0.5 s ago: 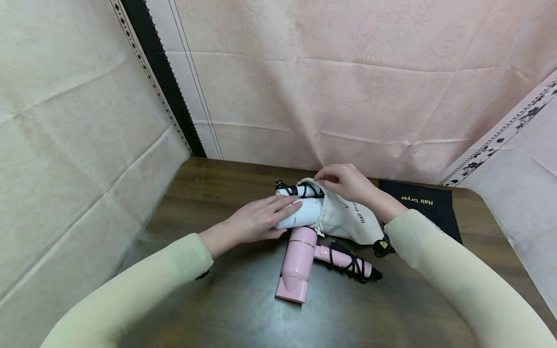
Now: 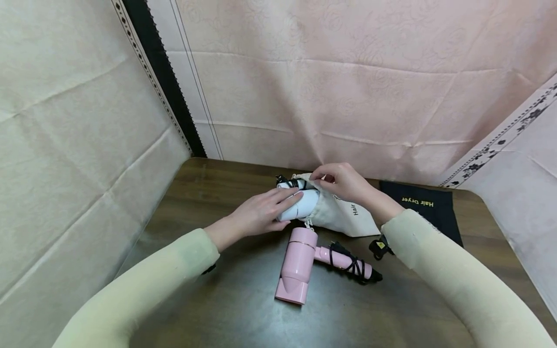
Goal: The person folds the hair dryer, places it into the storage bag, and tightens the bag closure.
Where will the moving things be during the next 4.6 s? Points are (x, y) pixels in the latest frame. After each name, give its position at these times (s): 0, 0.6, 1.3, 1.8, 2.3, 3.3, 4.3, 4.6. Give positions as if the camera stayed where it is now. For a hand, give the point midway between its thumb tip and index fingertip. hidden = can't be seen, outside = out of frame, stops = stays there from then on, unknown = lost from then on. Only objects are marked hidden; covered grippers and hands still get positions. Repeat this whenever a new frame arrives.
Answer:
pale blue hair dryer: (300, 201) (303, 204) (303, 204) (304, 206) (299, 203) (291, 206) stops
cream drawstring bag: (341, 211) (337, 209) (336, 209) (334, 209) (330, 207) (322, 211) (317, 210) (318, 209)
left hand: (293, 209) (303, 217) (304, 214) (304, 220) (301, 209) (292, 210) (285, 213) (286, 209)
right hand: (312, 181) (308, 177) (307, 176) (307, 175) (305, 177) (299, 183) (292, 186) (293, 187)

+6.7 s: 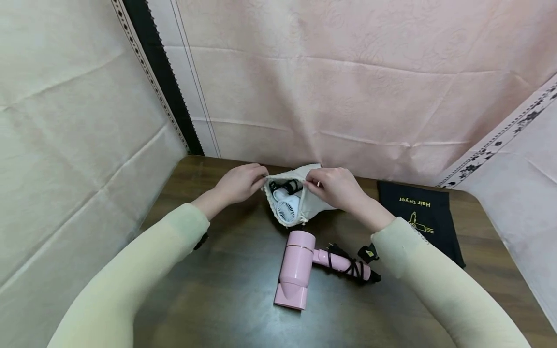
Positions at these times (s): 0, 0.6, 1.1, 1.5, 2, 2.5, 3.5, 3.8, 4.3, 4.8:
pale blue hair dryer: (286, 202) (277, 212) (277, 213) (272, 214) (271, 213) (274, 219) (274, 219) (274, 219) (273, 214) (275, 196)
cream drawstring bag: (305, 194) (290, 192) (293, 193) (287, 192) (265, 192) (267, 195) (265, 195) (265, 196) (266, 194) (269, 186)
left hand: (265, 181) (251, 193) (249, 197) (240, 202) (232, 218) (235, 226) (229, 229) (229, 231) (228, 217) (219, 193)
right hand: (305, 185) (296, 199) (298, 222) (288, 225) (286, 205) (295, 220) (299, 218) (300, 216) (304, 209) (324, 185)

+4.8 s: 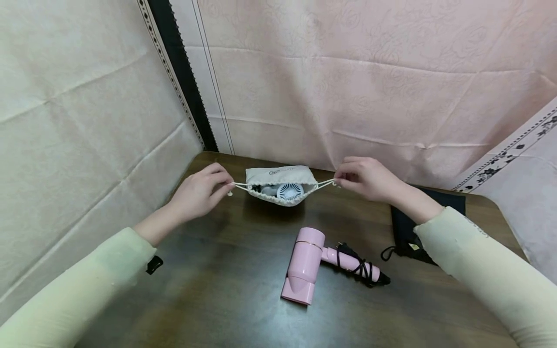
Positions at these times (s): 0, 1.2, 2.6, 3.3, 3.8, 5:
left hand: (232, 188) (202, 204) (232, 183) (273, 215) (290, 245) (313, 276)
right hand: (334, 183) (372, 204) (329, 189) (361, 200) (378, 211) (370, 223)

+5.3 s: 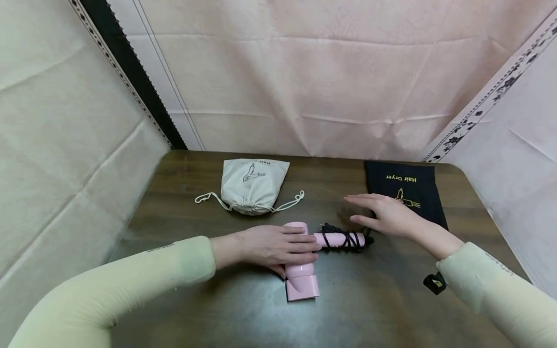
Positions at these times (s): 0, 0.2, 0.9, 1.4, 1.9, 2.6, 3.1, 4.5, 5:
pink hair dryer: (301, 254) (302, 256) (305, 263) (299, 260) (294, 255) (291, 249) (293, 240) (298, 220) (295, 225)
left hand: (299, 268) (301, 270) (306, 277) (301, 274) (295, 262) (294, 258) (296, 248) (301, 226) (294, 230)
right hand: (346, 208) (346, 210) (335, 226) (329, 224) (317, 219) (315, 215) (317, 209) (323, 198) (319, 203)

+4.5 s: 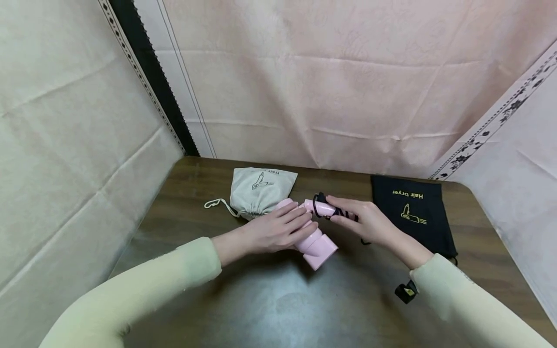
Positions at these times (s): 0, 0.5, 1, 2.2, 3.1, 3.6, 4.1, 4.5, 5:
pink hair dryer: (304, 228) (300, 232) (301, 231) (316, 229) (316, 238) stops
left hand: (306, 234) (299, 237) (300, 234) (319, 232) (320, 242) (309, 246) (297, 250) (300, 255) (303, 257)
right hand: (328, 207) (325, 212) (322, 213) (347, 201) (380, 218) (401, 234) (413, 243) (412, 241) (404, 235)

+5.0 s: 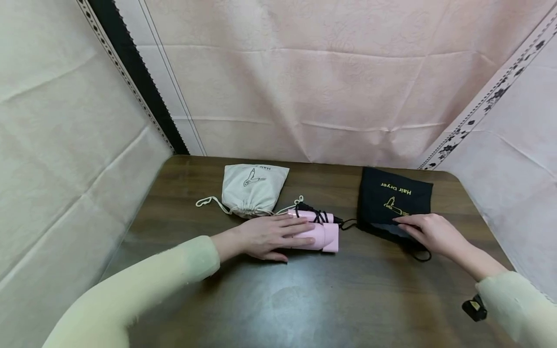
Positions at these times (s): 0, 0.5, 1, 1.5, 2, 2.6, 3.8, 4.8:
pink hair dryer: (310, 233) (313, 232) (315, 234) (316, 230) (315, 226) (323, 225) (330, 223) (333, 222)
black drawstring bag: (393, 206) (388, 207) (386, 206) (385, 206) (383, 205) (377, 204) (364, 210) (360, 212)
left hand: (298, 252) (305, 249) (303, 252) (309, 244) (311, 238) (317, 239) (332, 235) (341, 230)
right hand: (396, 225) (386, 224) (383, 225) (381, 223) (378, 219) (368, 206) (350, 207) (346, 205)

